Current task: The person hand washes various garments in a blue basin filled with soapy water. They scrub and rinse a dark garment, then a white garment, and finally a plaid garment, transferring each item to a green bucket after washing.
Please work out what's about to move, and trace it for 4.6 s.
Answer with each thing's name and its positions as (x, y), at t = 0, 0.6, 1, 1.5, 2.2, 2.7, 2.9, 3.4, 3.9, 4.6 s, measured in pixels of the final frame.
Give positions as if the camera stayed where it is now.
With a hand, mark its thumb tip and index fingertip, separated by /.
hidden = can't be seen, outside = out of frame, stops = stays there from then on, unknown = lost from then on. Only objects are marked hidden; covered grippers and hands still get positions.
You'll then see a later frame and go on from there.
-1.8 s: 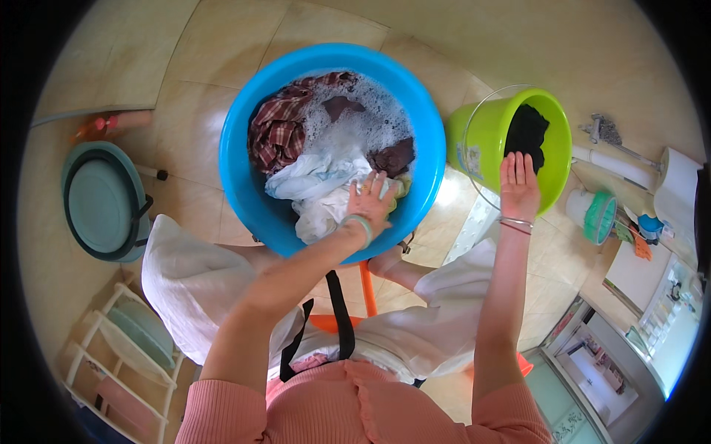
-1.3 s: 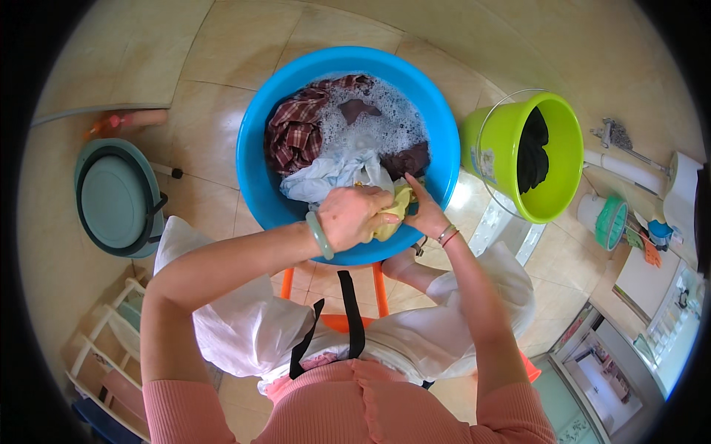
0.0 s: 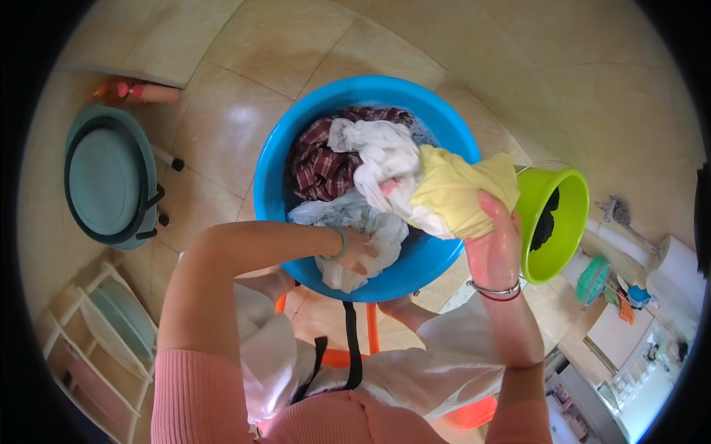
white and yellow garment with pink print: (428, 183) (391, 159) (387, 155) (390, 166) (386, 150) (387, 158) (392, 162) (384, 162) (377, 148) (383, 171)
plain white garment: (364, 250) (385, 225) stops
left hand: (364, 272)/(373, 255) (365, 179)/(388, 158) (364, 165)/(377, 154) (371, 149)/(396, 163) (372, 154)/(368, 143) (378, 148)/(389, 154) (390, 153)/(403, 156) (376, 146)/(389, 148) (375, 152)/(373, 160) (376, 154)/(397, 164)
right hand: (484, 196)/(478, 169) (406, 187)/(413, 158) (400, 170)/(405, 162) (333, 234)/(344, 223) (407, 162)/(422, 157) (371, 195)/(381, 182) (338, 218)/(348, 211) (403, 152)/(408, 154) (402, 162)/(414, 155) (395, 168)/(399, 167)

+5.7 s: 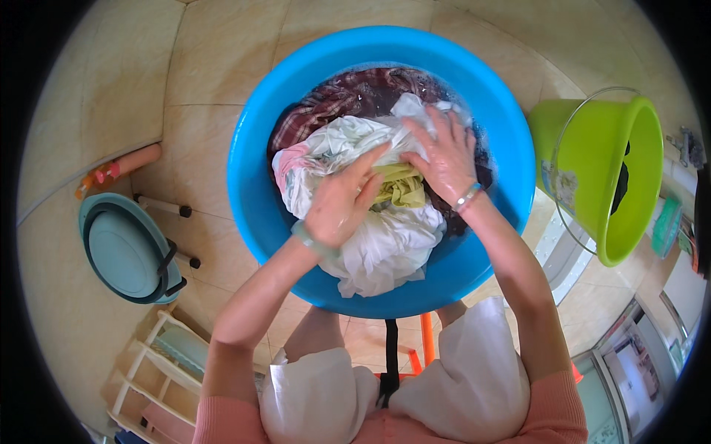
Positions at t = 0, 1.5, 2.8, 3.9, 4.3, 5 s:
white and yellow garment with pink print: (361, 153) (372, 154) (376, 152) (372, 168) (373, 156) (365, 166)
left hand: (374, 183)/(378, 151) (357, 128)/(359, 117) (361, 130)/(363, 112) (350, 138)/(368, 139) (350, 136)/(347, 111) (342, 125)/(372, 137)
right hand: (408, 155)/(413, 120) (408, 142)/(420, 124) (412, 140)/(421, 116) (376, 141)/(388, 140) (412, 135)/(424, 124) (293, 244)/(297, 240)

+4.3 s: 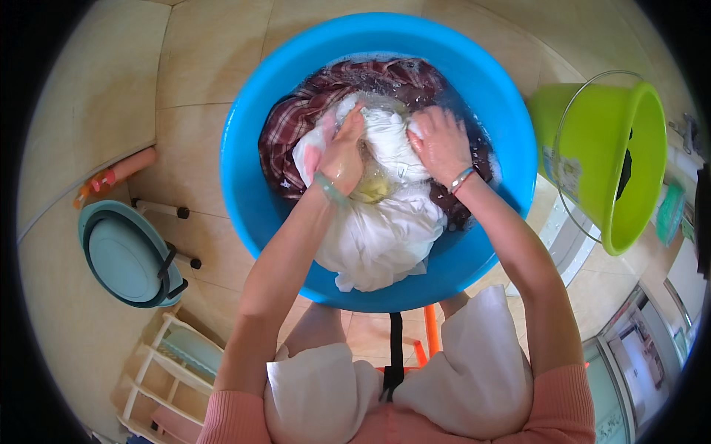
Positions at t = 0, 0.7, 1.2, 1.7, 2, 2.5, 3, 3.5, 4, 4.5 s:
white and yellow garment with pink print: (375, 147) (367, 158) (383, 141) (369, 141) (367, 156) (388, 169) (400, 193) (436, 217) (389, 142) (389, 170)
left hand: (351, 127)/(348, 101) (342, 115)/(373, 127) (355, 122)/(362, 109) (369, 126)/(367, 108) (347, 123)/(372, 130) (455, 229)/(457, 221) (403, 291)/(455, 259) (374, 210)/(372, 190) (388, 133)/(374, 100) (385, 140)/(392, 115)
right hand: (415, 126)/(427, 114) (294, 239)/(298, 235) (427, 106)/(435, 107) (391, 150)/(390, 141) (303, 248)/(303, 242) (436, 178)/(423, 171) (470, 180)/(440, 164) (503, 184)/(481, 182) (415, 133)/(423, 106) (330, 237)/(318, 213)

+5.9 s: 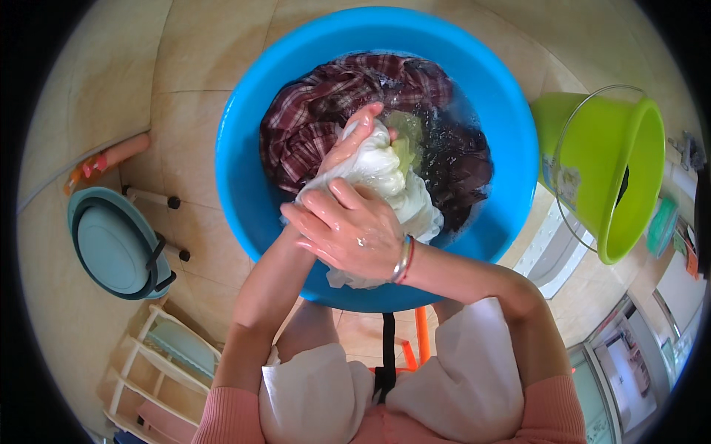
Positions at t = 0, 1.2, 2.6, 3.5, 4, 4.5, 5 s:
white and yellow garment with pink print: (375, 164) (384, 152) (383, 154) (387, 158) (387, 146) (385, 145) (386, 166)
left hand: (361, 116)/(379, 109) (353, 122)/(352, 105) (365, 128)/(365, 108) (362, 136)/(371, 145) (350, 122)/(356, 108) (362, 125)/(353, 99) (338, 115)/(368, 141)
right hand: (313, 229)/(306, 217) (403, 121)/(405, 109) (405, 130)/(415, 115) (307, 215)/(327, 212) (419, 111)/(431, 105) (360, 188)/(354, 179) (310, 234)/(325, 231)

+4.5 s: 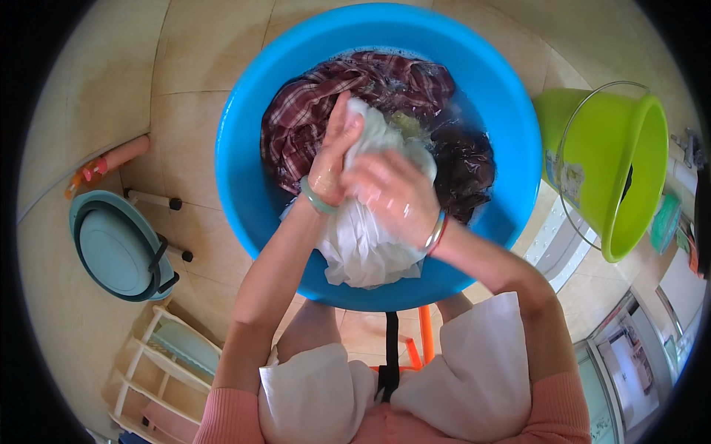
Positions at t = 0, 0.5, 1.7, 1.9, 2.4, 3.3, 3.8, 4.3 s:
white and yellow garment with pink print: (387, 144) (387, 167) (390, 148) (390, 145) (383, 144) (395, 178) (390, 202) (421, 325)
left hand: (363, 124)/(354, 98) (338, 115)/(369, 141) (378, 143)/(382, 128) (374, 149)/(376, 137) (391, 183)/(417, 149) (401, 256)/(403, 228) (400, 264)/(397, 241) (358, 214)/(421, 209)
right hand: (362, 188)/(355, 179) (311, 236)/(327, 232) (401, 107)/(411, 109) (401, 111)/(403, 105) (423, 157)/(422, 132) (412, 227)/(416, 211) (417, 228)/(431, 207) (449, 408)/(444, 423)

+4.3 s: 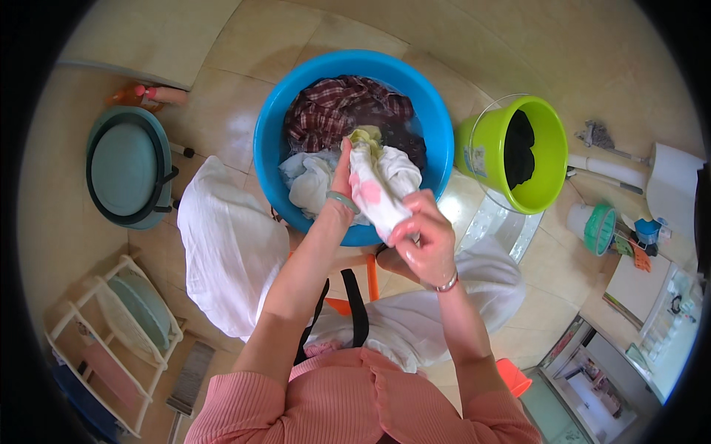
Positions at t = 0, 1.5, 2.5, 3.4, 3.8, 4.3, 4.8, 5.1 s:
white and yellow garment with pink print: (378, 186) (404, 180) (401, 175) (412, 156) (400, 139) (432, 178) (405, 188) (399, 185)
left hand: (347, 139)/(379, 145) (416, 211)/(379, 156) (381, 165)/(402, 164) (361, 131)/(385, 139) (411, 141)/(400, 118) (431, 219)/(444, 208) (406, 250)/(410, 250) (394, 245)/(406, 245)
right hand: (400, 235)/(398, 236) (390, 145)/(398, 133) (464, 136)/(421, 116) (454, 137)/(455, 129) (442, 133)/(424, 125) (432, 132)/(404, 130) (395, 139)/(390, 146) (382, 148)/(384, 153)

